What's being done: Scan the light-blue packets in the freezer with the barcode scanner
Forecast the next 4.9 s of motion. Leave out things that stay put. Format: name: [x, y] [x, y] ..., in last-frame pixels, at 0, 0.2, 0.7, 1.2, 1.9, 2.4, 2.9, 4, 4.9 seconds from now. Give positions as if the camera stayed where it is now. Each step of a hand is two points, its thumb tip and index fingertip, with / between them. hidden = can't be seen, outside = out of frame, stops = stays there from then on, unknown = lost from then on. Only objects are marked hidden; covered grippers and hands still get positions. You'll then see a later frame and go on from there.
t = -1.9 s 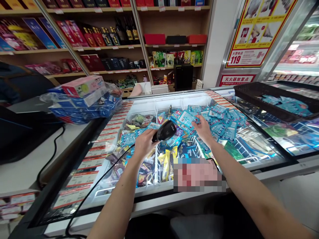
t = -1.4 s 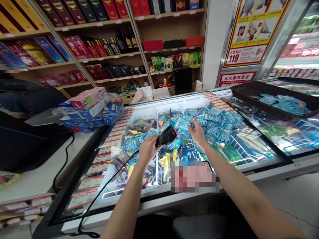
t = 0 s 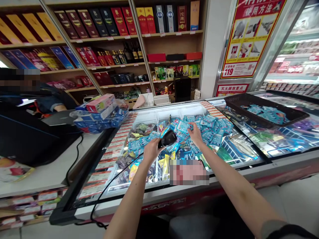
black corded barcode scanner: [168, 139] [168, 140] [169, 140] [151, 144] [137, 150] [139, 151] [143, 149] [163, 146] [164, 146]
light-blue packet: [183, 127] [185, 127] [186, 128] [198, 127] hidden hidden hidden hidden hidden
light-blue packet: hidden hidden hidden hidden [154, 138] [161, 141] [167, 136] [175, 136] [176, 136]
left hand: [165, 146]/[163, 142] [164, 147]/[163, 142] [166, 147]/[164, 143] [146, 152]/[145, 146] [132, 158]/[131, 151] [134, 160]/[133, 151] [137, 159]/[137, 151] [157, 155]/[157, 147] [159, 154]/[158, 146]
right hand: [190, 130]/[189, 124] [190, 131]/[190, 125] [192, 131]/[192, 125] [195, 131]/[196, 127] [160, 144]/[155, 138] [164, 144]/[164, 143] [167, 142]/[171, 136] [183, 138]/[180, 132] [183, 137]/[180, 132]

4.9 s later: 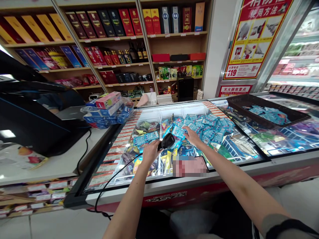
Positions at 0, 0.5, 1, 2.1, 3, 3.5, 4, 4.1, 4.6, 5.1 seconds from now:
black corded barcode scanner: [167, 141] [165, 142] [152, 142] [140, 147] [152, 145] [164, 143] [164, 142] [164, 142] [157, 142] [153, 142]
light-blue packet: [178, 132] [181, 130] [190, 125] hidden hidden hidden hidden hidden hidden hidden
light-blue packet: hidden hidden hidden [155, 145] [169, 135] [175, 133] [176, 132] [175, 132] [183, 128] [193, 124]
left hand: [162, 149]/[161, 142] [160, 150]/[160, 142] [147, 151]/[146, 144] [136, 155]/[135, 148] [148, 153]/[148, 145] [160, 150]/[159, 143] [161, 149]/[159, 143] [161, 149]/[159, 143] [154, 150]/[153, 142] [148, 150]/[148, 143]
right hand: [185, 134]/[183, 129] [187, 133]/[185, 127] [193, 126]/[194, 123] [155, 148]/[160, 142] [173, 140]/[173, 132] [181, 135]/[178, 129] [182, 134]/[179, 128] [182, 134]/[179, 128] [187, 129]/[187, 125] [189, 127]/[192, 124]

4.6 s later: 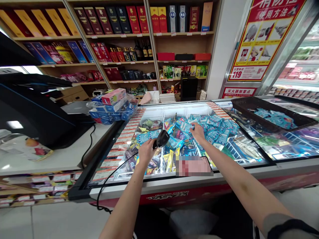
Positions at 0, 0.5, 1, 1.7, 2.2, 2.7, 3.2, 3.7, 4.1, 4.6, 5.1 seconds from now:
black corded barcode scanner: [161, 139] [157, 140] [142, 140] [141, 140] [149, 141] [164, 139] [174, 137] [176, 136] [169, 136] [140, 142] [134, 143]
light-blue packet: [187, 127] [198, 124] hidden hidden hidden hidden hidden hidden hidden hidden hidden
light-blue packet: hidden hidden hidden [166, 136] [172, 135] [176, 129] [186, 129] [187, 129] [189, 128] hidden hidden
left hand: [157, 147]/[157, 140] [152, 148]/[152, 140] [138, 147]/[137, 141] [137, 148]/[136, 141] [144, 149]/[144, 141] [159, 145]/[159, 139] [171, 143]/[169, 138] [172, 143]/[171, 138] [165, 143]/[164, 138] [136, 150]/[135, 144] [130, 151]/[129, 145]
right hand: [191, 129]/[191, 124] [194, 127]/[196, 124] [176, 131]/[174, 129] [165, 138]/[168, 134] [171, 140]/[174, 131] [182, 132]/[180, 122] [192, 131]/[187, 124] [192, 131]/[188, 125] [195, 128]/[192, 122] [167, 136]/[163, 132] [151, 140]/[154, 140]

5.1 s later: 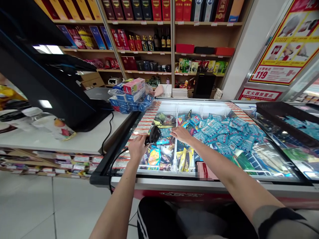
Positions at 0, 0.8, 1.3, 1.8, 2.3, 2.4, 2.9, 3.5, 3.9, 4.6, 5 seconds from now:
black corded barcode scanner: [154, 135] [160, 134] [175, 132] [193, 131] [194, 131] [194, 131] [195, 131] [195, 130] [196, 130] [208, 120] [226, 123]
light-blue packet: [165, 133] [175, 131] [192, 125] [203, 125] [206, 124] [206, 124] [207, 124] [222, 123] hidden hidden hidden
left hand: [149, 143]/[148, 137] [157, 141]/[156, 134] [174, 139]/[172, 133] [193, 138]/[191, 132] [194, 138]/[192, 132] [195, 137]/[192, 132] [195, 138]/[192, 132] [197, 136]/[193, 132] [198, 136]/[194, 131] [212, 132]/[209, 119] [218, 134]/[221, 126]
right hand: [170, 134]/[172, 135] [176, 136]/[181, 131] [201, 129]/[200, 124] [214, 128]/[214, 123] [216, 128]/[216, 123] [217, 128]/[216, 123] [217, 127]/[217, 122] [224, 125]/[227, 121] [214, 131]/[214, 127] [217, 132]/[213, 131] [233, 124]/[227, 123]

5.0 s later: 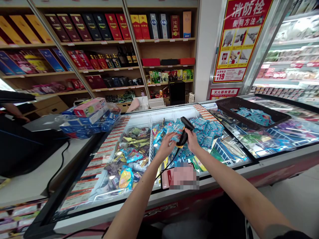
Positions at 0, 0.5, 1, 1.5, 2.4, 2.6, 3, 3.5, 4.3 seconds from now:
black corded barcode scanner: [186, 129] [190, 132] [173, 132] [169, 134] [169, 133] [169, 133] [169, 133] [169, 133] [188, 128]
left hand: [174, 142]/[177, 134] [178, 153]/[175, 139] [176, 147]/[172, 135] [172, 142]/[164, 129] [159, 126]/[167, 143] [164, 136]/[164, 140] [170, 148]/[163, 143] [173, 138]/[168, 135] [174, 149]/[171, 145]
right hand: [186, 129]/[184, 129] [190, 131]/[188, 132] [170, 132]/[170, 136] [182, 137]/[183, 124] [191, 115]/[187, 133] [184, 133]/[187, 145] [176, 159]/[172, 150] [180, 148]/[177, 140] [189, 136]/[190, 135]

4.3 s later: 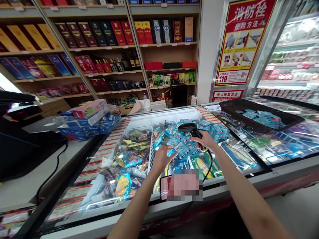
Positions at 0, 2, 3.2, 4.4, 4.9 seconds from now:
black corded barcode scanner: [191, 130] [196, 125] [182, 139] stops
light-blue packet: [173, 142] [170, 139] [168, 137] stops
left hand: [176, 154]/[173, 149] [169, 141]/[165, 133] [165, 139]/[165, 134] stops
right hand: [192, 139]/[193, 138] [196, 132]/[195, 132] [188, 144]/[185, 137] [187, 146]/[184, 139] [184, 146]/[183, 139]

